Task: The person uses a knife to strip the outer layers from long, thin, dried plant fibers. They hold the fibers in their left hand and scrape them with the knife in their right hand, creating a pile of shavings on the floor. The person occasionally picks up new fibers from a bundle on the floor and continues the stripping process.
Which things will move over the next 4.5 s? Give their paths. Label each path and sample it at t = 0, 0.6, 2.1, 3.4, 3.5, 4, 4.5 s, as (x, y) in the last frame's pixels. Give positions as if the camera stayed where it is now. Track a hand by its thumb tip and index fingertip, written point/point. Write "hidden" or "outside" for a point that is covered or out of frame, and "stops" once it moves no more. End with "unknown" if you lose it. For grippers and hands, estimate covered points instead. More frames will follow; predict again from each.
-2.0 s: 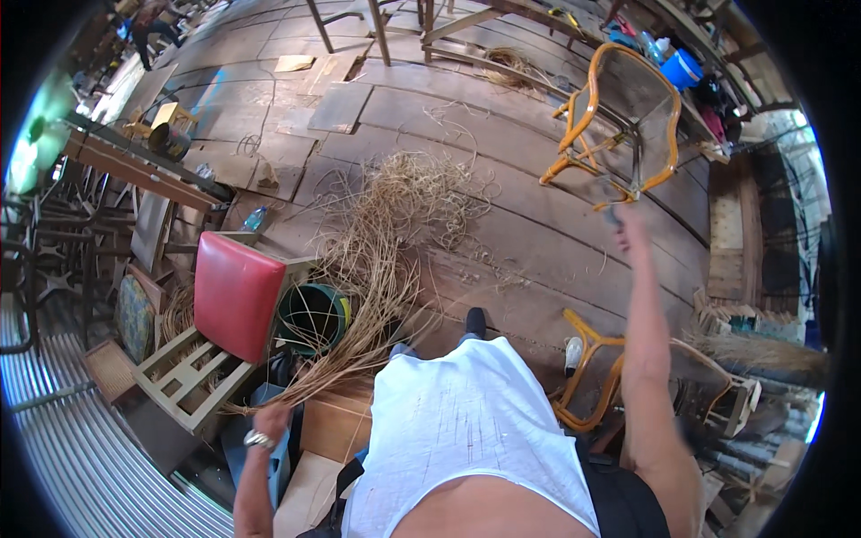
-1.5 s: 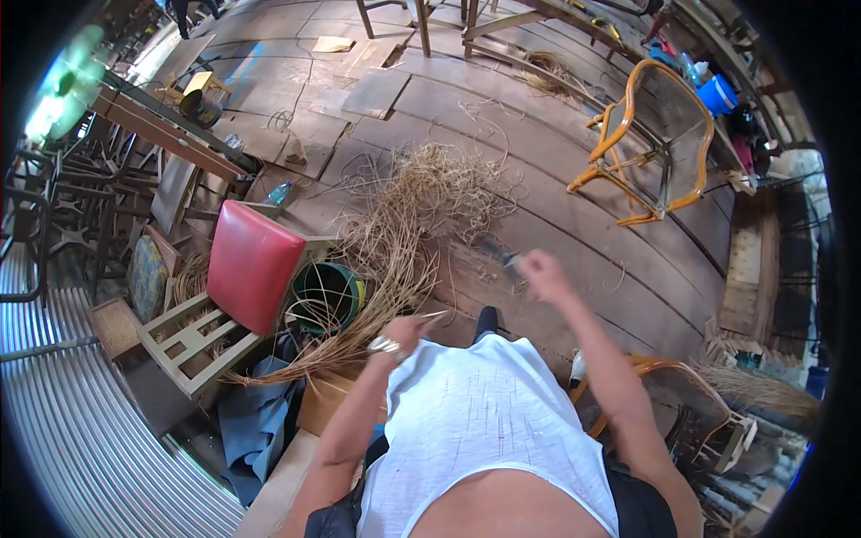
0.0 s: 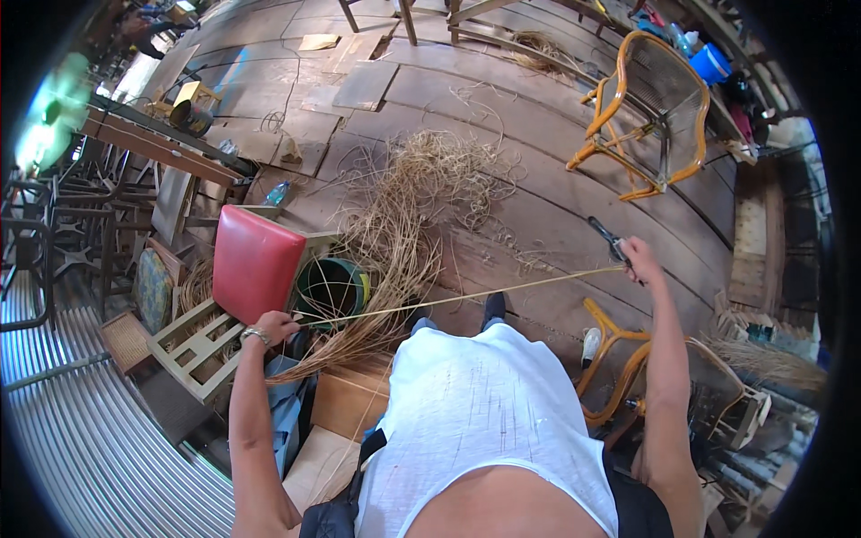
dark-bladed knife: (609, 239) (532, 263) (479, 285) (496, 252) (480, 256) (479, 261) (538, 224)
long thin dried fiber strand: (460, 297) (442, 212) (486, 299) (476, 294) (480, 283) (494, 273) (489, 281)
left hand: (298, 325)/(293, 330) (448, 279)/(437, 254) (484, 308)/(480, 310) (436, 313)/(421, 300) (473, 286)/(463, 289) (482, 275)/(488, 290) (434, 327)/(418, 337)
right hand: (620, 242)/(623, 254) (543, 265)/(535, 276) (497, 287)/(499, 294) (509, 250)/(512, 264) (495, 255)/(499, 269) (496, 260)/(499, 274) (553, 223)/(552, 238)

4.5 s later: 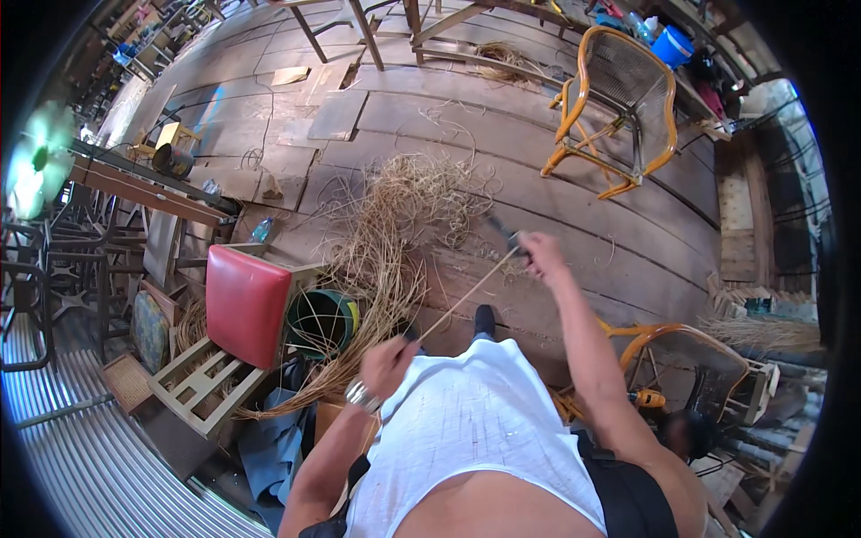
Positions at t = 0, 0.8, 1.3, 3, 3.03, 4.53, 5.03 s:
dark-bladed knife: (509, 235) (479, 266) (649, 201) (424, 289) (424, 290) (564, 241) (483, 273)
long thin dried fiber strand: (464, 299) (482, 275) (361, 357) (435, 311) (433, 311) (451, 311) (473, 280)
left hand: (414, 349)/(399, 360) (465, 294)/(459, 302) (260, 425)/(261, 436) (426, 323)/(429, 326) (427, 323)/(429, 328) (311, 284)/(314, 287) (473, 281)/(470, 284)
right hand: (524, 233)/(525, 247) (495, 260)/(498, 275) (650, 199)/(648, 213) (447, 276)/(455, 280) (444, 279)/(453, 282) (579, 237)/(580, 243) (502, 275)/(503, 285)

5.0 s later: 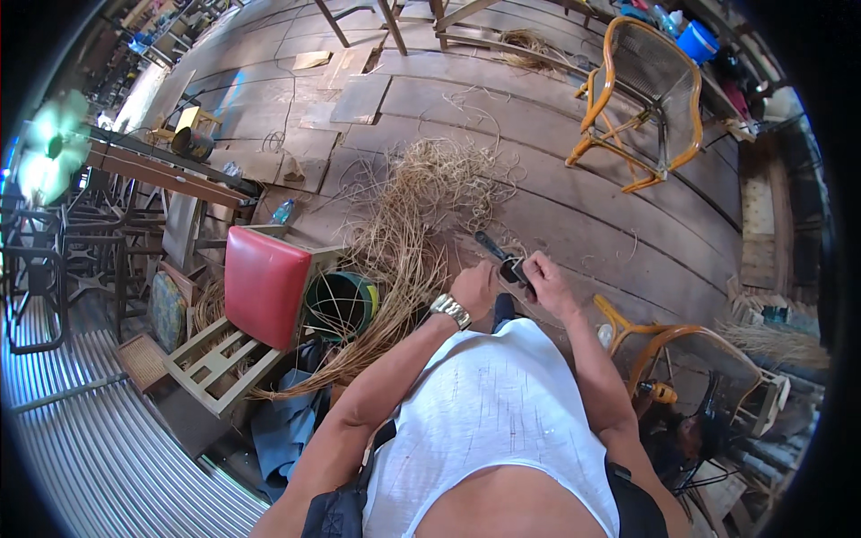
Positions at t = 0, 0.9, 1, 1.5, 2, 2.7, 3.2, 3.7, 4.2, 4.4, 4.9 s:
dark-bladed knife: (506, 261) (475, 273) (472, 270) (577, 208) (476, 247) (569, 211) (486, 256) (661, 228) (480, 248) (477, 256) (634, 216)
long thin dried fiber strand: (495, 268) (485, 280) (483, 279) (475, 288) (483, 256) (482, 282) (503, 259) (480, 293) (451, 286) (463, 285) (448, 290)
left hand: (496, 268)/(492, 272) (488, 289)/(485, 301) (488, 286)/(481, 299) (361, 354)/(363, 361) (486, 255)/(486, 272) (379, 338)/(369, 343) (497, 271)/(491, 284) (344, 351)/(343, 365) (448, 297)/(441, 297) (431, 297)/(429, 299) (283, 322)/(289, 343)
right hand: (525, 264)/(526, 274) (493, 276)/(500, 288) (492, 273)/(498, 288) (590, 209)/(589, 222) (491, 245)/(502, 260) (584, 212)/(585, 229) (502, 255)/(509, 272) (671, 222)/(666, 235) (496, 248)/(500, 257) (492, 252)/(500, 260) (647, 215)/(653, 226)

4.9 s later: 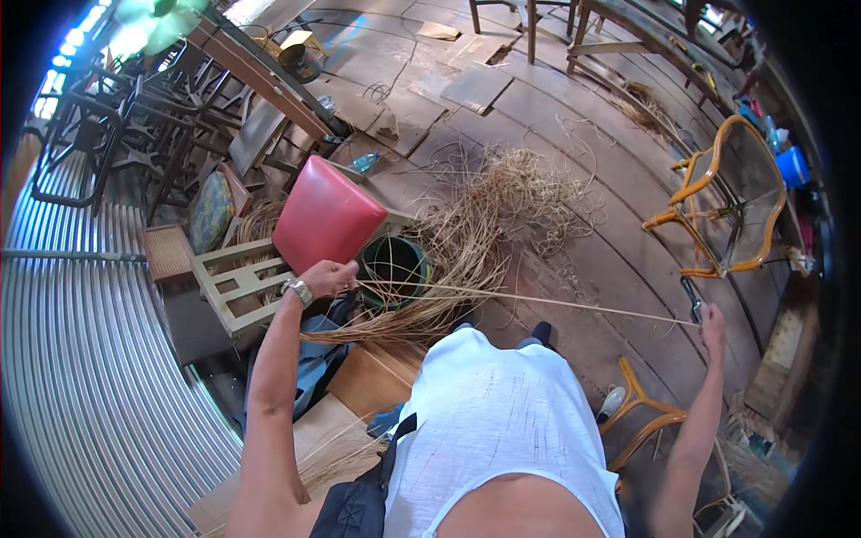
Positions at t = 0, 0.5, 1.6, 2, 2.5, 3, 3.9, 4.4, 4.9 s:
dark-bladed knife: (694, 301) (510, 249) (600, 264) (571, 291) (596, 297) (582, 258) (628, 240) (572, 273) (697, 270)
long thin dried fiber strand: (527, 299) (503, 276) (552, 218) (512, 231) (490, 259) (599, 265) (556, 302) (578, 286) (446, 354)
left hand: (354, 265)/(349, 288) (502, 284)/(493, 290) (423, 194)/(412, 181) (520, 242)/(527, 249) (481, 292)/(477, 301) (588, 284)/(587, 295) (458, 356)/(447, 354) (577, 294)/(564, 296) (400, 368)/(390, 370)
right hand: (705, 305)/(705, 317) (527, 253)/(527, 265) (610, 273)/(606, 288) (582, 300)/(584, 309) (607, 301)/(608, 305) (597, 269)/(599, 273) (639, 242)/(638, 255) (584, 275)/(585, 288) (704, 265)/(701, 278)

